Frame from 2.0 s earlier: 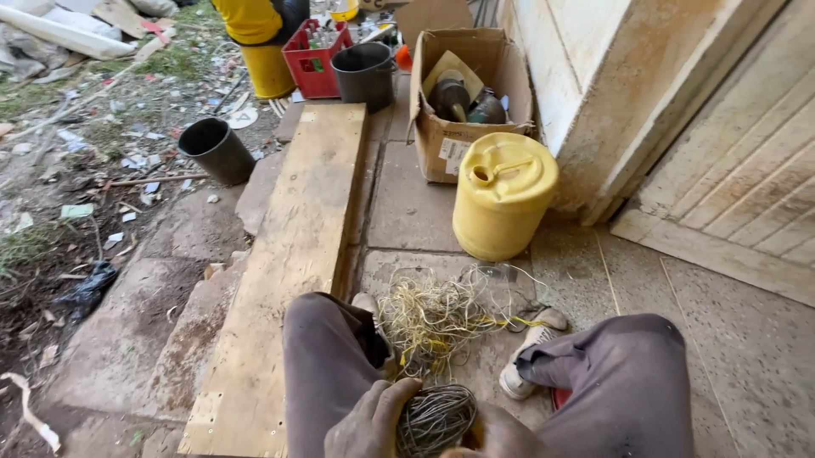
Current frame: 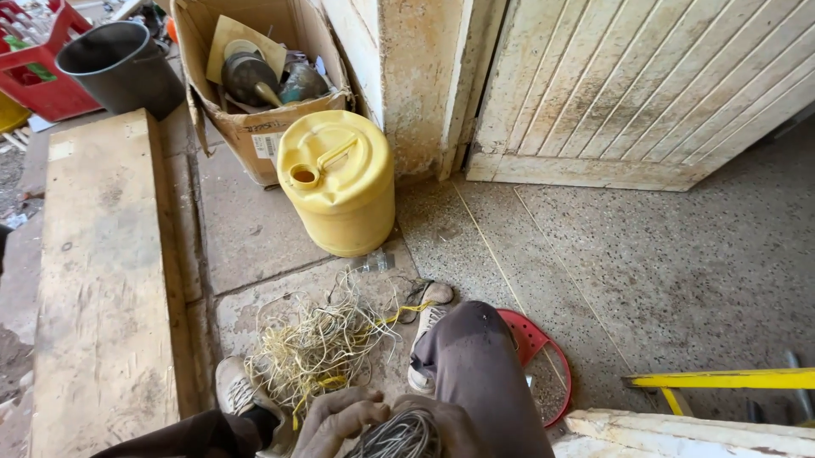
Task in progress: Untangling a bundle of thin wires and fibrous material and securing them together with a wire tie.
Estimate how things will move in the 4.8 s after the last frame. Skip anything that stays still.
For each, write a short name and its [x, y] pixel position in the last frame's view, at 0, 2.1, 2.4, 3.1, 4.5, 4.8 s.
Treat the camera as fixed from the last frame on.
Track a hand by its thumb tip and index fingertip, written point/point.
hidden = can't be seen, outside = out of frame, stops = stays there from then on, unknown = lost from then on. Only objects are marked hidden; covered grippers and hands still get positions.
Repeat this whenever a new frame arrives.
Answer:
ball of dark coiled wire: [397, 438] outside hidden hidden hidden hidden
tangled bundle of pale yellow wires and fibers: [316, 349] [316, 349] [316, 349] [316, 349] [350, 359] [420, 383]
thin gray metal tie wire: hidden hidden hidden [346, 197] [264, 218] [322, 242]
right hand: [400, 437]/[397, 425] [772, 385]/outside [663, 261]/[672, 255] [337, 206]/[328, 225] [302, 255]/[288, 259] [321, 252]/[306, 251]

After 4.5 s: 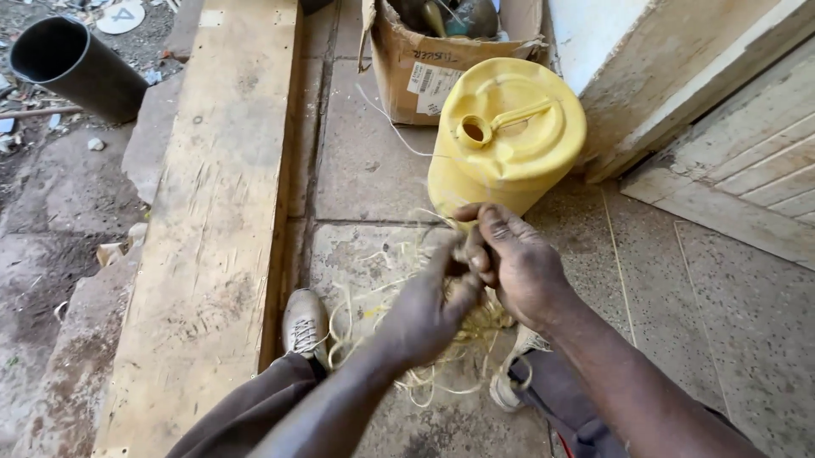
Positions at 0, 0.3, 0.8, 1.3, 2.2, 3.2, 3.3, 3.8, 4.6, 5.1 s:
tangled bundle of pale yellow wires and fibers: [427, 328] [501, 354] [459, 365] [432, 282] [459, 229] [434, 258] [431, 272] [439, 299] [450, 334] [414, 320]
thin gray metal tie wire: [427, 156] [513, 196] [519, 188] [525, 181] [549, 166] [548, 156] [526, 178] [486, 186] [492, 219] [583, 257]
left hand: [480, 276]/[474, 239] [477, 335]/[474, 334] [430, 310]/[439, 313] [321, 222]/[335, 212] [446, 278]/[441, 243] [364, 232]/[367, 255] [340, 182]/[332, 195] [402, 316]/[415, 313] [448, 290]/[456, 277] [485, 345]/[492, 335]
right hand: [489, 215]/[460, 218] [513, 211]/[482, 208] [474, 247]/[452, 251] [534, 225]/[514, 215] [501, 252]/[497, 238] [560, 200]/[524, 248] [538, 216]/[510, 263] [497, 258]/[483, 246] [457, 319]/[452, 289] [684, 161]/[647, 159]

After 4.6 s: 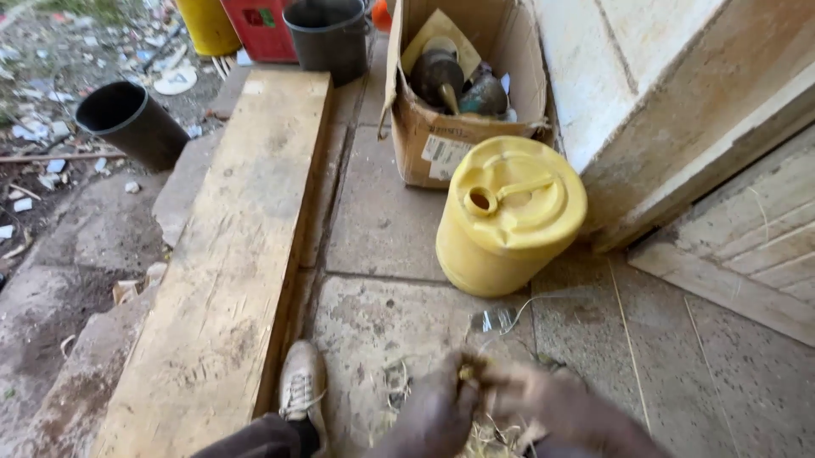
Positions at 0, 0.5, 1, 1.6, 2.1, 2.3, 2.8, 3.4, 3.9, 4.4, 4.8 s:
tangled bundle of pale yellow wires and fibers: [471, 430] [435, 408] [471, 447] stops
thin gray metal tie wire: [520, 314] [612, 364] [573, 446] [530, 372] [494, 310] [495, 306] [456, 333] [417, 279] [427, 307] [437, 330] [445, 349]
left hand: [472, 382]/[480, 368] [506, 446]/[514, 436] [430, 353]/[465, 303] [433, 350]/[437, 344] [452, 354]/[482, 359] [452, 361]/[481, 351] [464, 352]/[484, 342] [419, 302]/[423, 267] [407, 294]/[433, 299] [398, 296]/[405, 275] [441, 355]/[454, 354]
right hand: [479, 414]/[476, 380] [713, 281]/[675, 274] [502, 369]/[507, 367] [505, 346]/[485, 353] [551, 303]/[541, 304] [561, 300]/[549, 302] [543, 311]/[523, 316] [491, 346]/[469, 364] [473, 357]/[456, 380] [413, 422]/[393, 438] [478, 357]/[475, 351]

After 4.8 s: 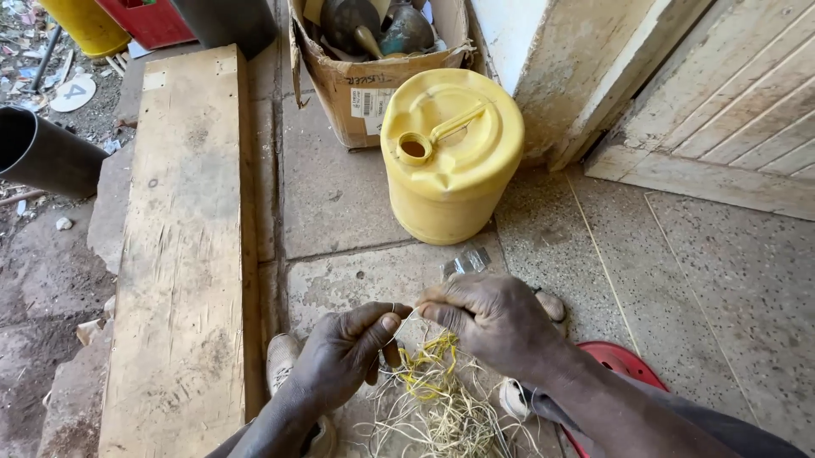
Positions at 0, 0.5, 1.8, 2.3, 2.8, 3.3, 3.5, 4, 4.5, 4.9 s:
tangled bundle of pale yellow wires and fibers: [443, 413] [443, 413] [443, 413] [447, 429] [468, 402] [464, 418] [411, 384] [490, 392] [469, 370] [451, 345]
thin gray metal tie wire: [395, 314] [421, 322] [410, 320] [330, 253] [403, 315] [343, 276] [323, 262] [381, 277] [435, 290] [401, 291]
left hand: [393, 321]/[411, 314] [421, 359]/[448, 329] [402, 332]/[423, 339] [336, 272]/[337, 217] [388, 338]/[407, 325] [332, 283]/[363, 249] [325, 280]/[332, 235] [404, 348]/[403, 364] [382, 314]/[387, 338] [373, 306]/[382, 325]
right hand: [425, 315]/[423, 309] [447, 291]/[456, 285] [429, 309]/[436, 306] [397, 364]/[374, 394] [437, 289]/[430, 290] [386, 379]/[380, 393] [381, 402]/[388, 405] [443, 347]/[426, 304] [455, 317]/[435, 255] [456, 298]/[446, 282]

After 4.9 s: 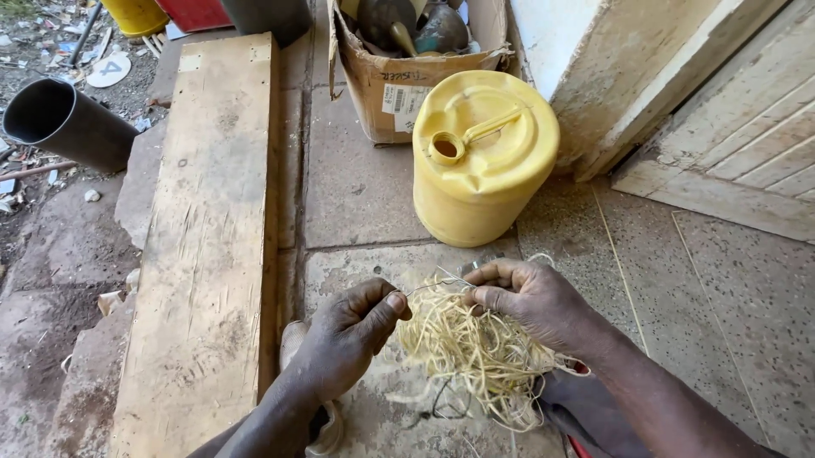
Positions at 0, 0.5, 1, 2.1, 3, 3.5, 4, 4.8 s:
tangled bundle of pale yellow wires and fibers: [474, 346] [469, 332] [431, 404] [441, 379] [420, 396] [432, 391] [428, 400] [461, 408]
thin gray metal tie wire: [427, 288] [440, 312] [401, 288] [420, 295] [406, 277] [398, 274] [429, 264] [416, 306]
left hand: [400, 300]/[407, 320] [434, 319]/[434, 355] [392, 272]/[422, 279] [442, 317]/[444, 317] [423, 305]/[417, 293] [418, 298]/[429, 305] [405, 286]/[422, 274] [419, 319]/[430, 307]
right hand: [481, 300]/[470, 283] [485, 290]/[469, 277] [442, 342]/[422, 331] [457, 324]/[447, 302] [472, 333]/[455, 313] [459, 322]/[451, 310] [471, 300]/[456, 288] [476, 348]/[459, 338]

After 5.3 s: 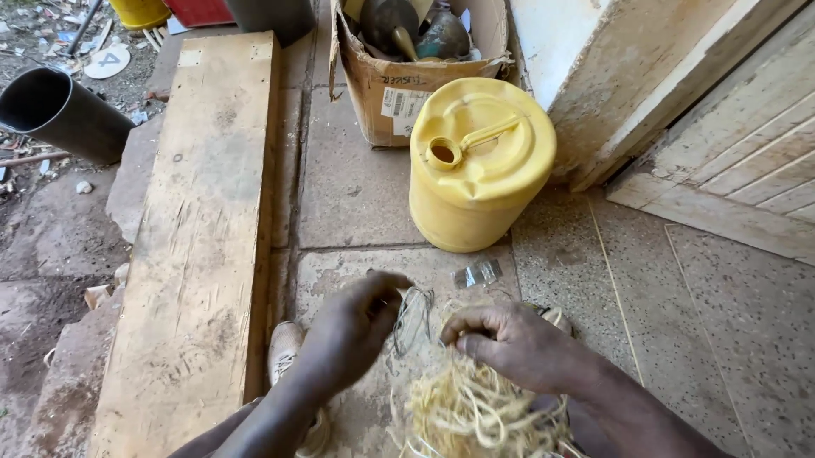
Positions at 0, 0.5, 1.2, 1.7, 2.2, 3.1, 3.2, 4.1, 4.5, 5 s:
tangled bundle of pale yellow wires and fibers: [478, 407] [482, 335] [479, 326] [490, 320] [476, 315] [464, 324] [456, 323] [476, 298] [470, 302] [461, 312]
thin gray metal tie wire: [413, 319] [404, 321] [394, 341] [391, 340] [390, 349] [409, 339] [422, 317] [419, 322] [431, 304] [430, 302]
left hand: [395, 308]/[407, 287] [406, 308]/[406, 313] [408, 315]/[402, 310] [406, 315]/[402, 304] [399, 317]/[397, 316] [411, 314]/[415, 313] [412, 315]/[414, 312] [423, 297]/[418, 300] [430, 307]/[429, 309] [428, 303]/[429, 304]
right hand: [462, 345]/[447, 347] [453, 335]/[434, 325] [446, 335]/[449, 333] [447, 332]/[451, 327] [434, 330]/[435, 323] [472, 313]/[466, 305] [471, 329]/[443, 304] [437, 325]/[436, 312] [444, 310]/[452, 294] [443, 312]/[451, 311]

